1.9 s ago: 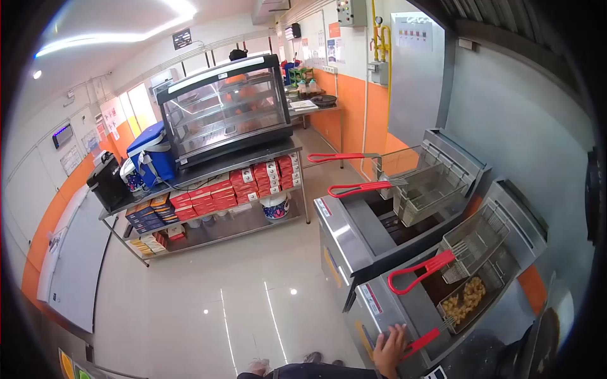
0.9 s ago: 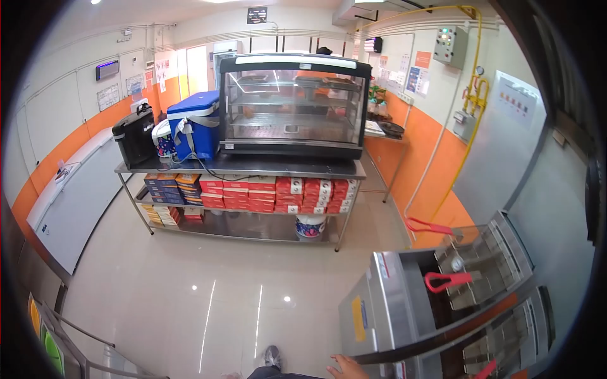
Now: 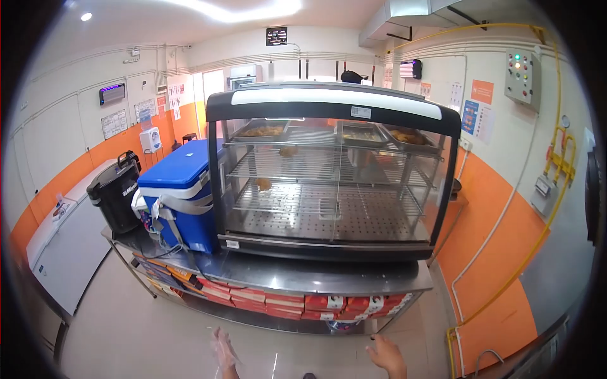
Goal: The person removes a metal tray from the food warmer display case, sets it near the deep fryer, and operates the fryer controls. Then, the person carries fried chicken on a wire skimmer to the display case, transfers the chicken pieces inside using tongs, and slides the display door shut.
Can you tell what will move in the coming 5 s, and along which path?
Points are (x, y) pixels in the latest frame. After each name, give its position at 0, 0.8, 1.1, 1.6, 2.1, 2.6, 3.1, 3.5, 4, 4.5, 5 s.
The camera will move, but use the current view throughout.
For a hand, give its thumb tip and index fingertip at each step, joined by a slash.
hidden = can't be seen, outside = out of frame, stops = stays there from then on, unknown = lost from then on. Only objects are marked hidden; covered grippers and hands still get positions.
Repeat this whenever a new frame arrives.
metal tray with fried crumbs: (361, 134) (361, 134) (361, 134) (361, 134) (361, 134) (361, 134) (361, 137) (364, 133) (380, 143) (400, 165) (431, 335)
sliding glass display door: (389, 182) (389, 182) (389, 188) (383, 181) (333, 180) (294, 178) stops
left hand: (220, 332)/(219, 328) (231, 181)/(225, 178) (231, 180)/(226, 176) (226, 179)/(217, 180) (230, 193)/(218, 194) (236, 191)/(225, 193) (234, 197)/(224, 199) (243, 195)/(236, 193) (349, 161)/(354, 163) (370, 161)/(374, 156) (392, 332)/(412, 302)
right hand: (367, 349)/(374, 338) (438, 213)/(447, 211) (446, 200)/(453, 199) (420, 194)/(422, 194) (367, 190)/(369, 181) (345, 195)/(348, 187) (384, 141)/(382, 138) (391, 134)/(387, 127) (418, 143)/(414, 135) (452, 206)/(457, 192) outside

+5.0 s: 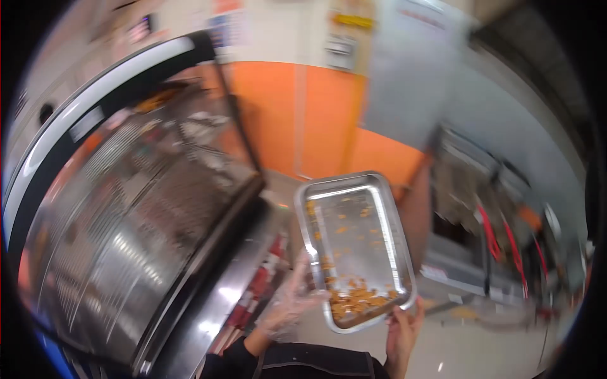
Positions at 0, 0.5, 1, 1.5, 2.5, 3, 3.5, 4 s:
metal tray with fried crumbs: (354, 251) (452, 345) (504, 341) (517, 322) (512, 291) stops
white digital timer: hidden (519, 285) (519, 285) (519, 285) (519, 285) (522, 262) (517, 257) (518, 257)
left hand: (329, 294)/(308, 250) (455, 332)/(449, 318) (499, 315)/(497, 311) (525, 304)/(522, 304) (477, 337)/(476, 338) (472, 346)/(470, 346) (461, 363)/(459, 364) (466, 339)/(464, 341)
right hand: (399, 309)/(416, 294) outside/(461, 378) (507, 363)/(507, 364) (533, 334)/(532, 333) (531, 304)/(531, 304) (529, 268)/(531, 262) (522, 261)/(524, 254) (529, 303)/(529, 307)

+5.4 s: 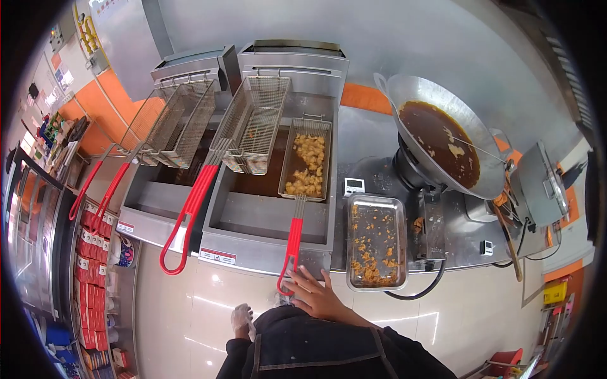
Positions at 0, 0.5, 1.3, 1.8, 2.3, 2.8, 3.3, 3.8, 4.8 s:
left hand: (245, 305)/(248, 305) (251, 304)/(253, 306) (252, 314)/(250, 314) (253, 315)/(251, 316) (294, 271)/(297, 273) (307, 282)/(301, 279) (303, 280)/(298, 278) (293, 268)/(304, 268) (290, 274)/(301, 271)
right hand: (295, 303)/(287, 284) (299, 308)/(284, 289) (299, 302)/(283, 285) (301, 293)/(290, 271) (342, 316)/(342, 305) (378, 331)/(380, 319) (379, 335)/(383, 323) (366, 350)/(371, 339) (349, 356)/(353, 344)

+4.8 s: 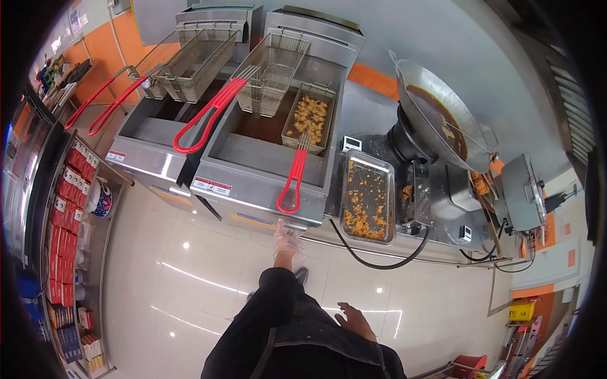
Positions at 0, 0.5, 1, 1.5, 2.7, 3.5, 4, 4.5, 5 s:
steel fryer cabinet door: (254, 223) (252, 222) (252, 235) (193, 249) (193, 249) (193, 249) (186, 252) (207, 258) (235, 247)
left hand: (279, 221)/(287, 224) (272, 222)/(287, 224) (258, 240)/(281, 244) (199, 274)/(201, 277) (170, 277)/(157, 272) (167, 275)/(155, 271) (161, 270)/(148, 267) (196, 345)/(188, 342) outside/(205, 377)
right hand: (335, 313)/(338, 301) (302, 228)/(304, 227) (298, 248)/(289, 250) (292, 300)/(291, 304) (264, 208)/(260, 210) (261, 207)/(263, 212) (258, 259)/(259, 258) (224, 293)/(215, 303) (274, 275)/(260, 276)

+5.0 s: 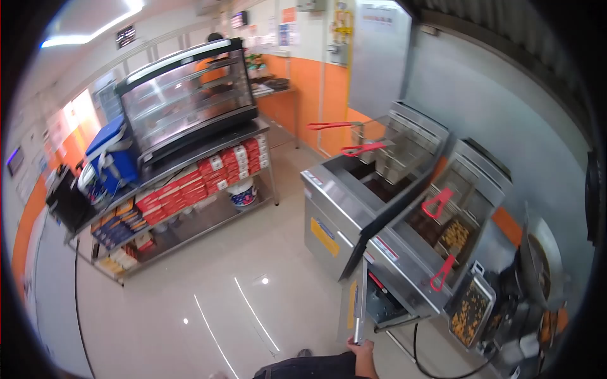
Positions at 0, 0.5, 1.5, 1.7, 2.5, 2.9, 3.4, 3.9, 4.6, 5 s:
steel fryer cabinet door: (354, 303) (374, 300) hidden hidden hidden hidden hidden hidden hidden hidden
small fried chicken piece: hidden hidden hidden hidden hidden hidden hidden hidden (463, 326) (485, 312)
left hand: (220, 376)/(219, 370) (274, 309)/(269, 309) (320, 297)/(315, 296) (322, 298)/(317, 298) (334, 294)/(335, 291) (348, 284)/(346, 282) (346, 286)/(344, 291) (337, 297)/(333, 296) stops
right hand: (368, 340)/(356, 335) (406, 337)/(394, 333) (424, 327)/(414, 325) (421, 325)/(414, 325) (407, 363)/(406, 364) (407, 364)/(405, 365) (459, 371)/(455, 374) (468, 338)/(471, 336) (460, 331)/(460, 332) (482, 303)/(485, 303)

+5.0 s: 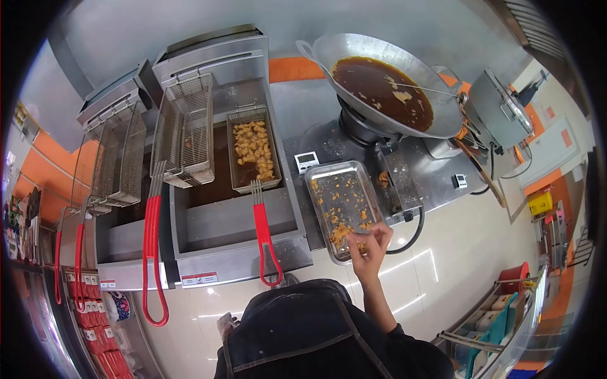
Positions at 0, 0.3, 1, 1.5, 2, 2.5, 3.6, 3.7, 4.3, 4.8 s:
small fried chicken piece: (362, 248) (336, 301) hidden hidden hidden hidden hidden hidden hidden hidden
right hand: (347, 240)/(353, 238) (332, 297)/(349, 290) (283, 252)/(281, 243) (269, 265)/(271, 272) (269, 265)/(270, 270) (270, 266)/(269, 271) (272, 280)/(284, 282) (271, 280)/(284, 283) (269, 265)/(280, 277) (269, 263)/(277, 277)

